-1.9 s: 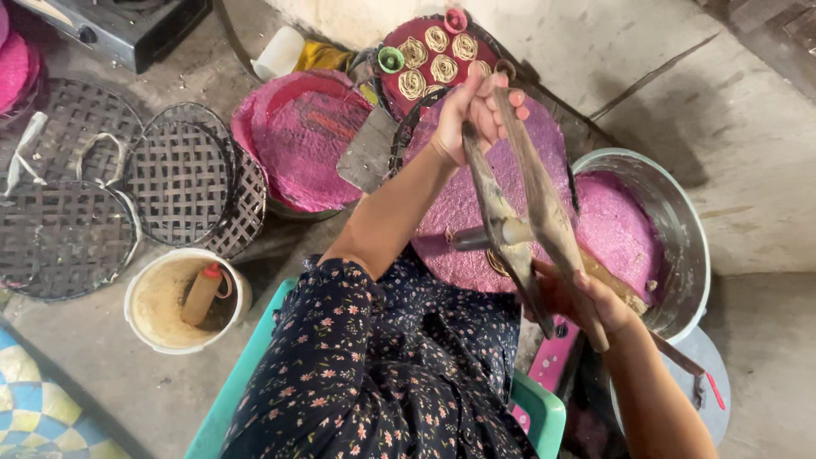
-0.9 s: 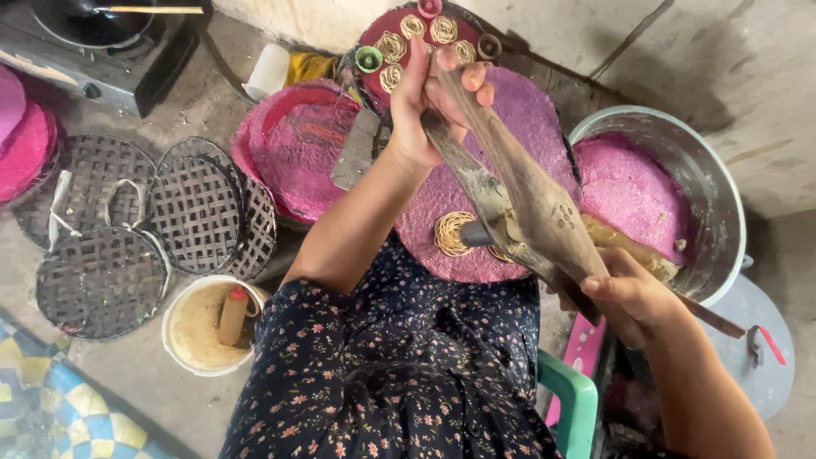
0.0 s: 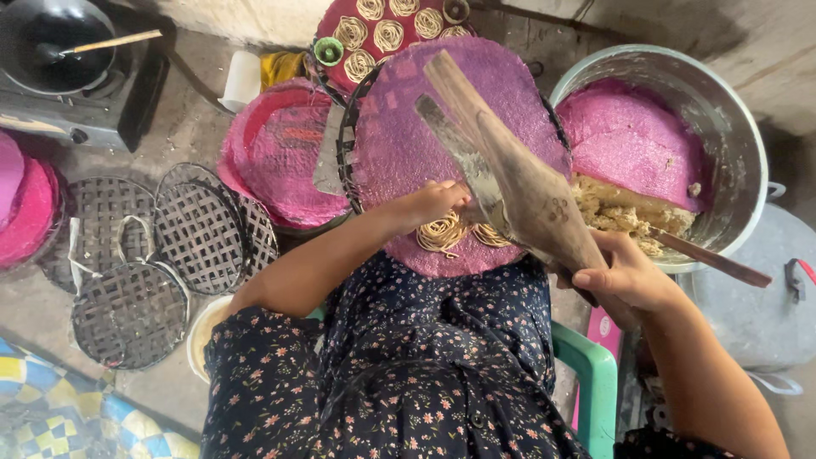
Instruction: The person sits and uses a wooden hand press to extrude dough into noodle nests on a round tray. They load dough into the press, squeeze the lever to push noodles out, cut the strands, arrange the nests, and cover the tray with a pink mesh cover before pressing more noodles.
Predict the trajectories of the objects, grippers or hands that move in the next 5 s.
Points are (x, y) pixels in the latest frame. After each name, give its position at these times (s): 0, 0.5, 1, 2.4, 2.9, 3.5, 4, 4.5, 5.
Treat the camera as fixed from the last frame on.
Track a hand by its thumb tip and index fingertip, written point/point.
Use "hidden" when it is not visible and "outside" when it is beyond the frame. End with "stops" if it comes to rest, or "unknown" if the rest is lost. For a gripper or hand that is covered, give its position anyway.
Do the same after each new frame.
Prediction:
wooden press half with white plunger: (535, 198) (551, 169) (468, 135) (450, 175) (459, 168) (483, 131) (499, 137) (501, 128) (485, 152)
wooden press half with metal barrel: (492, 201) (504, 177) (437, 159) (420, 191) (425, 181) (450, 149) (468, 149) (467, 132) (454, 161)
left hand: (465, 186)/(466, 202) (451, 116)/(450, 129) outside (295, 53)/(366, 37) (427, 169)/(423, 182) outside (368, 6)/outside outside (333, 12)/outside
right hand: (581, 281)/(560, 259) (595, 262)/(563, 244) (531, 181)/(524, 188) (517, 232)/(506, 216) (516, 227)/(505, 209) (546, 186)/(522, 218) (546, 174)/(541, 189) (556, 182)/(554, 160) (539, 206)/(532, 188)

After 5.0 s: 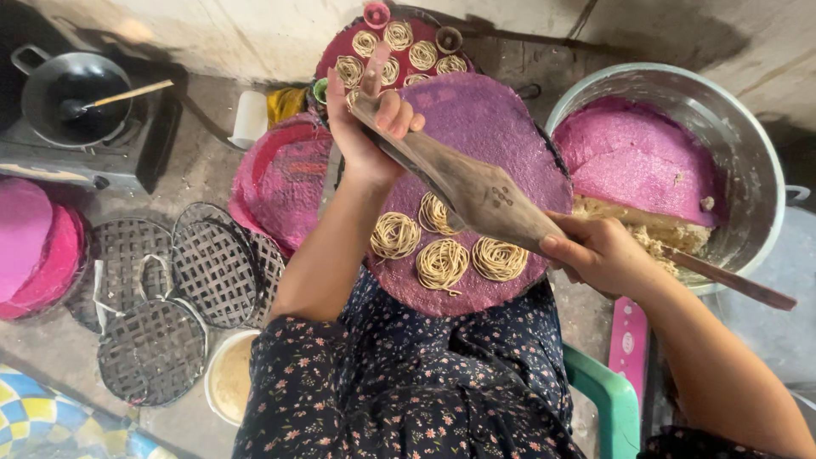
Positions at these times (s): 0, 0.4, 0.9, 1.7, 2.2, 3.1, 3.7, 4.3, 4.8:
wooden press half with white plunger: (482, 194) (488, 192) (534, 163) (286, 253) (282, 260) (714, 242) (774, 231) (628, 241) (607, 259)
wooden press half with metal barrel: (451, 204) (459, 199) (503, 177) (331, 276) (328, 276) (624, 246) (601, 203) (543, 180) (524, 201)
long wooden spatula: (727, 278) (727, 278) (727, 278) (727, 278) (727, 278) (727, 278) (727, 278) (743, 270) (684, 263)
left hand: (323, 74)/(385, 45) (466, 173)/(474, 184) (469, 177)/(458, 173) (347, 242)/(326, 206) (338, 247)/(325, 215) (596, 267)/(583, 252) (631, 242)/(660, 207) (573, 217)/(588, 184) (553, 239)/(569, 205)
right hand: (542, 243)/(535, 222) (550, 244)/(535, 224) (576, 220)/(560, 209) (455, 299)/(465, 289) (508, 268)/(509, 260) (697, 226)/(735, 175) outside (718, 267)/(717, 274) (657, 258)/(667, 262)

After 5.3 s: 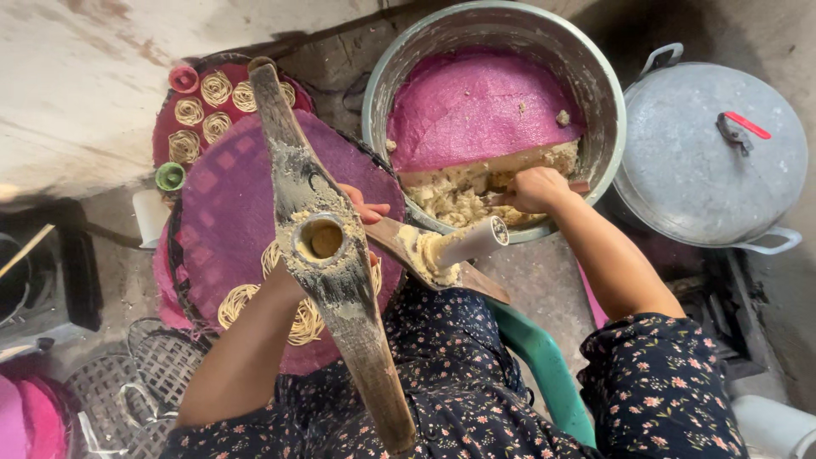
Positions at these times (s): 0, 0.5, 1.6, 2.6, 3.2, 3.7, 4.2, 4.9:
wooden press half with white plunger: (431, 255) (423, 259) (413, 255) (456, 242) (451, 232) (482, 204) (490, 199) (482, 225)
wooden press half with metal barrel: (321, 238) (312, 244) (311, 236) (450, 165) (456, 162) (425, 128) (448, 133) (462, 130)
long wooden spatula: (535, 195) (565, 186) (570, 188) (565, 165) (591, 114) (523, 112) (538, 142) (540, 171)
left hand: (369, 264)/(367, 220) (367, 268)/(364, 226) (358, 259)/(354, 215) (454, 188)/(441, 173) (458, 191)/(442, 171) (434, 139)/(430, 117) (455, 149)/(451, 138) (456, 145)/(463, 137)
right hand: (497, 203)/(516, 201) (535, 197)/(538, 189) (562, 194)/(562, 184) (524, 190)/(469, 168) (523, 152)/(525, 143) (553, 129)/(554, 121) (549, 144)/(565, 122) (528, 166)/(545, 152)

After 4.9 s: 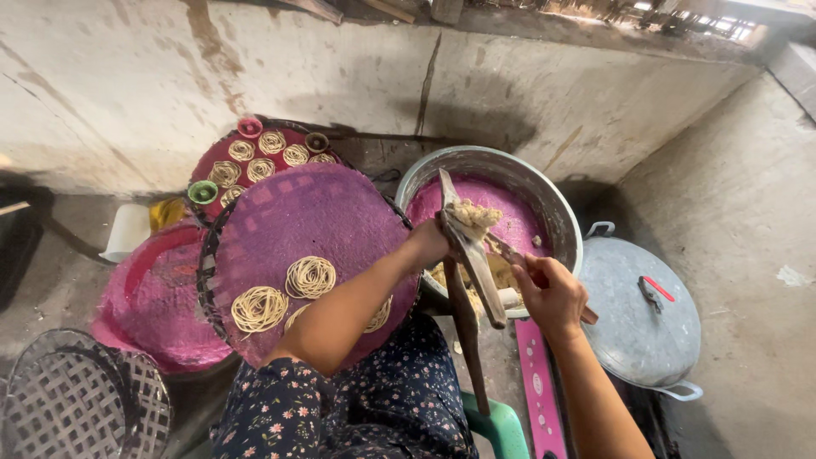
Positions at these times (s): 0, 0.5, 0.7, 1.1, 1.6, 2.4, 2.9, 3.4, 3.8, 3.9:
wooden press half with white plunger: (464, 312) (443, 294) (434, 324) (458, 270) (399, 295) (413, 210) (418, 215) (411, 218) (406, 247) (420, 254)
wooden press half with metal barrel: (465, 232) (391, 202) (366, 219) (356, 283) (384, 298) (388, 238) (389, 235) (381, 235) (380, 263) (393, 268)
long wooden spatula: (529, 268) (533, 290) (534, 298) stops
left hand: (459, 242)/(464, 238) (418, 220)/(429, 210) (409, 254)/(424, 224) (371, 308)/(384, 261) (388, 322)/(378, 303) (274, 116)/(331, 99) (263, 118)/(317, 96) (244, 109)/(293, 96) (244, 141)/(305, 120) (278, 162)/(339, 148)
right hand: (516, 267)/(530, 260) (522, 276)/(524, 259) (484, 317)/(420, 310) (441, 319)/(474, 227) (391, 366)/(413, 277) (470, 253)/(435, 262) (473, 267)/(464, 270) (474, 281)/(466, 260) (467, 308)/(452, 282) (475, 315)/(463, 291)

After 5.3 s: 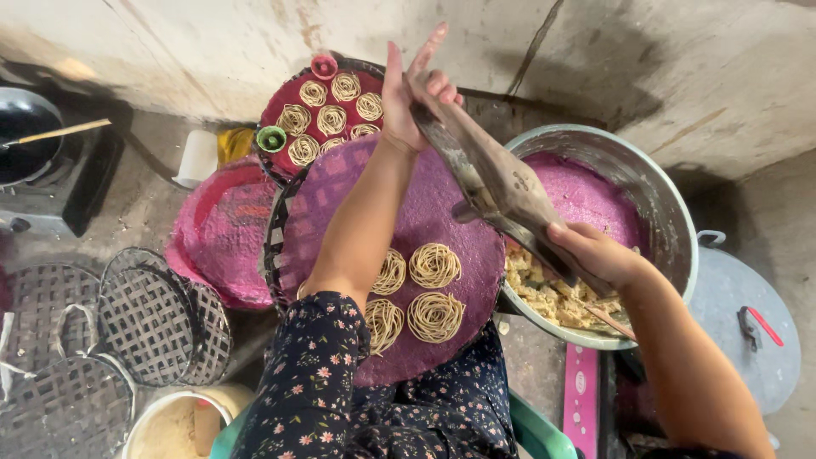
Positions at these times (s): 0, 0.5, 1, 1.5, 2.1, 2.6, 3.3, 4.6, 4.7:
wooden press half with white plunger: (513, 185) (497, 172) (494, 170) (483, 214) (500, 197) (470, 192) (431, 171) (441, 202) (441, 201)
wooden press half with metal barrel: (485, 201) (470, 187) (466, 185) (458, 224) (474, 209) (442, 210) (410, 191) (419, 219) (421, 218)
left hand: (383, 42)/(442, 22) (354, 31)/(411, 9) (335, 19)/outside (344, 84)/(420, 70) (457, 182)/(459, 208) (330, 53)/(400, 31) (269, 67)/(325, 35) (334, 103)/(408, 112) (410, 165)/(430, 174)
right hand: (553, 227)/(538, 255) (542, 230)/(538, 237) (542, 231)/(545, 226) (534, 268)/(525, 252) (543, 258)/(534, 251) (529, 246)/(506, 267) (485, 210)/(489, 215) (493, 255)/(494, 248) (491, 254)/(493, 244)

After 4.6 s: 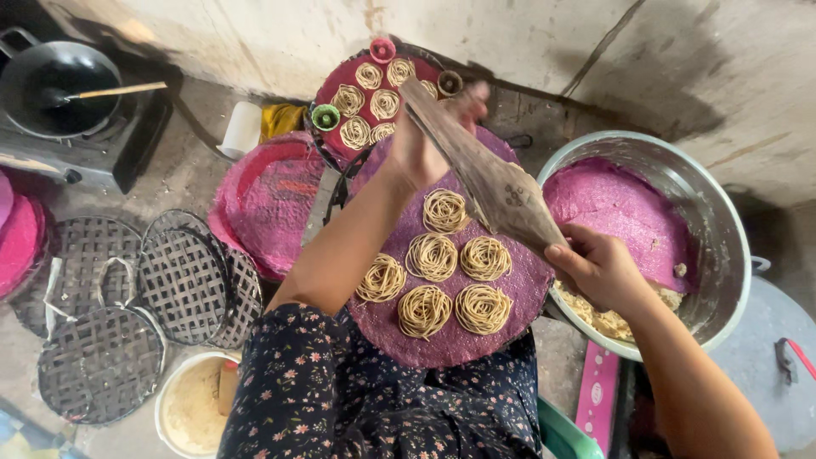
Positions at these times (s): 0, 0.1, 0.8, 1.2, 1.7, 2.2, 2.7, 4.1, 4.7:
wooden press half with white plunger: (502, 194) (502, 192) (551, 173) (580, 179) (608, 366) outside (725, 395) (572, 280) (585, 292)
wooden press half with metal barrel: (477, 208) (479, 207) (523, 180) (545, 188) (576, 366) (589, 407) (569, 332) (462, 226) (478, 231)
long wooden spatula: (698, 386) (698, 386) (698, 386) (698, 386) (698, 386) (698, 386) hidden (590, 268) (640, 308)
left hand: (410, 85)/(479, 100) (468, 155)/(484, 166) (475, 182)/(463, 173) (479, 199)/(485, 128) (575, 363)/(573, 347) (551, 415)/(550, 393) (580, 368)/(614, 335) (500, 256)/(499, 213) (505, 256)/(514, 223)
right hand: (552, 251)/(549, 245) (549, 250)/(549, 241) (581, 240)/(572, 234) (603, 265)/(584, 264) (587, 333)/(631, 296) outside outside (553, 266)/(564, 278) (602, 288)/(604, 288)

